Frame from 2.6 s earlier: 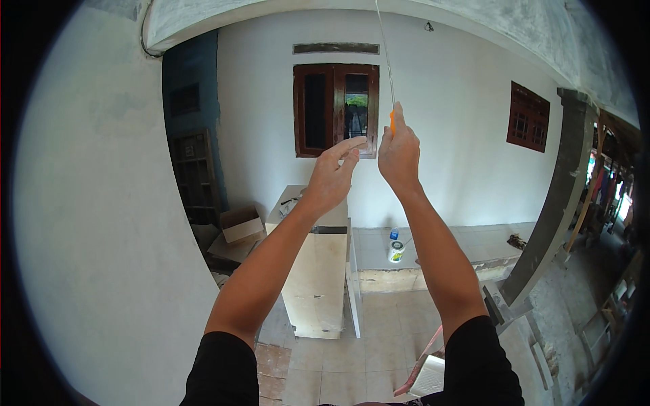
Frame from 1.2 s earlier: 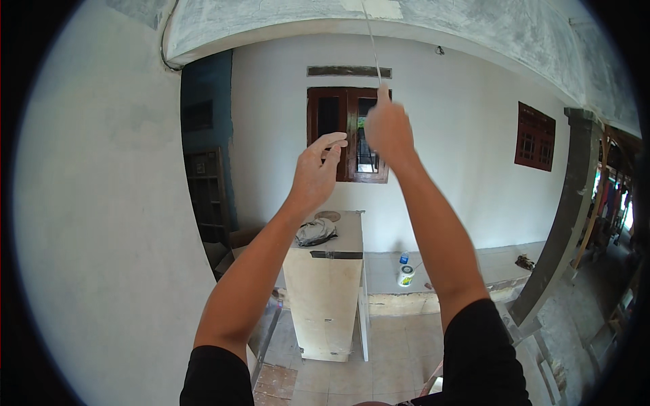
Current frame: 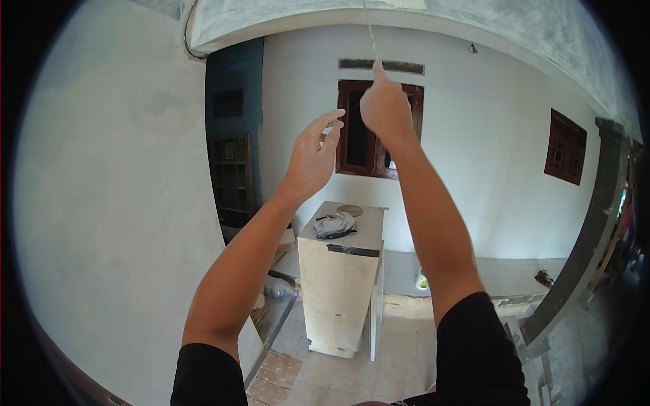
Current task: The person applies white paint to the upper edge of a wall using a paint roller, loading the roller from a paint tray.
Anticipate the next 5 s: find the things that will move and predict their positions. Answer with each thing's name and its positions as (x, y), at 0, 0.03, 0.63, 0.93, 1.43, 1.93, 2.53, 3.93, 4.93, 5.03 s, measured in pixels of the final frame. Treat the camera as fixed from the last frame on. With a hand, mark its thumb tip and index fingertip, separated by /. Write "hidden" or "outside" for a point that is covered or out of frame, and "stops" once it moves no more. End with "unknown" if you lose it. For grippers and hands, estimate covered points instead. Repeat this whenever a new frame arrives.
paint roller with orange handle: (374, 46) (371, 40) (344, 37) (321, 70) (319, 86) (324, 85) (320, 92) (358, 88) (386, 82) (387, 96)
left hand: (334, 130)/(340, 112) (332, 129)/(337, 112) (309, 128)/(318, 110) (283, 134)/(291, 117) (277, 143)/(286, 128) (274, 144)/(283, 129) (277, 145)/(287, 132) (319, 151)/(330, 139) unknown
right hand: (372, 95)/(382, 70) (372, 84)/(380, 61) (344, 85)/(359, 58) (319, 131)/(336, 103) (319, 144)/(334, 113) (325, 145)/(338, 113) (320, 148)/(333, 116) (355, 144)/(368, 112) (383, 142)/(397, 109) (383, 159)/(395, 126)

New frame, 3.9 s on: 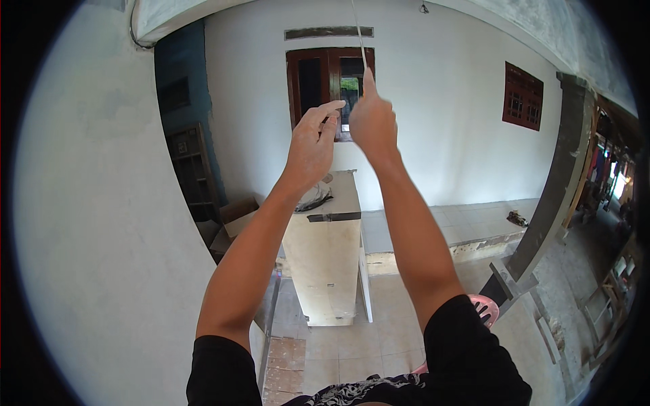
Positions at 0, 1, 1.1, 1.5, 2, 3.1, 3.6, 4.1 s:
paint roller with orange handle: (363, 49) (395, 43) (396, 56) (418, 51) (460, 66) (449, 54) (442, 24) (432, 3)
right hand: (364, 107)/(373, 74) (396, 103)/(404, 70) (397, 120)/(404, 87) (421, 113)/(427, 79) (457, 118)/(462, 93) (443, 107)/(453, 81) (442, 63)/(449, 40) (430, 40)/(433, 22)

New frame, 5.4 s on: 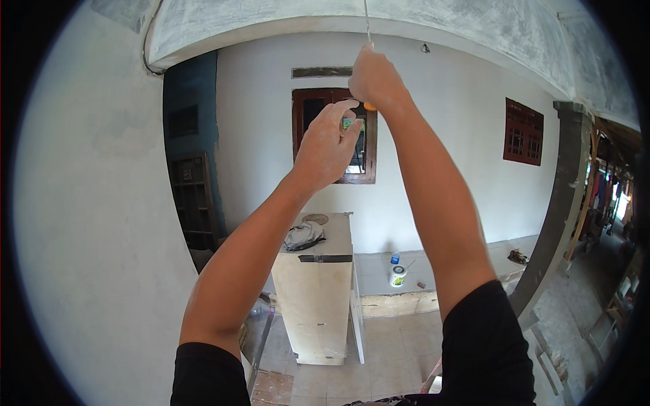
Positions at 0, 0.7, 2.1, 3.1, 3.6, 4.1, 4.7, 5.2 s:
paint roller with orange handle: (368, 29) (362, 43) (358, 66) (322, 40) (317, 42) (323, 72) (333, 96) (357, 138)
left hand: (359, 123)/(356, 107) (358, 138)/(339, 117) (310, 166)/(309, 154) (273, 180)/(272, 172) (277, 166)/(277, 147) (286, 171)/(287, 155) (306, 154)/(311, 148) (373, 177)/(375, 175)
right hand: (361, 76)/(374, 55) (356, 97)/(373, 70) (355, 127)/(370, 93) (320, 84)/(331, 56) (312, 78)/(323, 52) (326, 122)/(333, 90) (333, 164)/(346, 129) (365, 215)/(380, 173)

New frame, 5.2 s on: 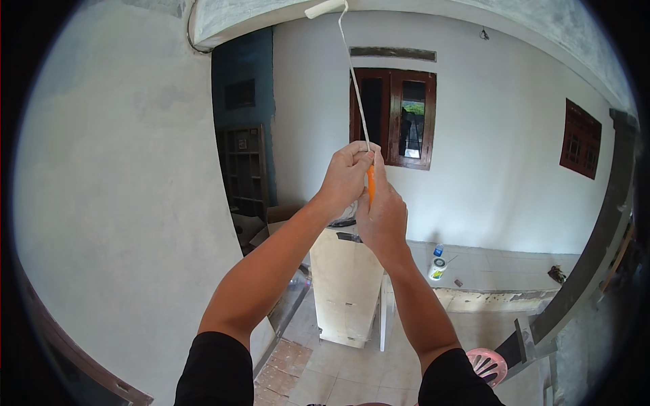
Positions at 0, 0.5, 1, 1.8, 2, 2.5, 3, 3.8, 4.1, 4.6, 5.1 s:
paint roller with orange handle: (363, 116) (327, 72) (293, 45) (285, 74) (283, 57) (287, 75) (283, 84) (276, 67) (277, 39) (271, 31) (282, 77)
left hand: (376, 155)/(382, 153) (318, 125)/(326, 115) (259, 122)/(269, 112) (257, 125)/(267, 117) (253, 120)/(262, 113) (255, 128)/(267, 121) (247, 137)/(259, 130) (243, 141)/(253, 133) (247, 130)/(257, 122) (237, 124)/(248, 116) (236, 127)/(246, 120)
right hand: (366, 192)/(384, 152) (329, 126)/(339, 98) (294, 92)/(306, 65) (289, 136)/(303, 101) (288, 111)/(300, 76) (294, 133)/(304, 98) (288, 143)/(297, 110) (282, 116)/(291, 87) (284, 74)/(291, 48) (275, 70)/(286, 46) (289, 128)/(296, 98)

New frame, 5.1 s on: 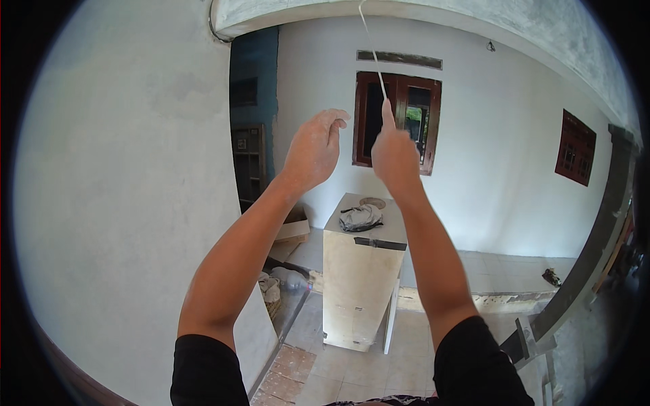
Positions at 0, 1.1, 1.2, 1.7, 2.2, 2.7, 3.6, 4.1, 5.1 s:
paint roller with orange handle: (381, 77) (392, 27) (391, 25) (410, 76) (428, 68) (436, 54) (422, 30) (437, 65) (444, 72)
left hand: (334, 124)/(344, 117) (338, 125)/(349, 120) (341, 123)/(352, 118) (413, 119)/(418, 134) (441, 111)/(447, 131) (430, 73)/(435, 94) (424, 45)/(430, 69) (437, 82)/(443, 108) (444, 91)/(446, 117)
right hand: (386, 133)/(392, 102) (397, 62)/(399, 39) (397, 60)/(398, 37) (416, 126)/(424, 102) (442, 128)/(450, 106) (445, 109)/(435, 87) (432, 77)/(419, 68) (444, 128)/(446, 104) (452, 139)/(453, 119)

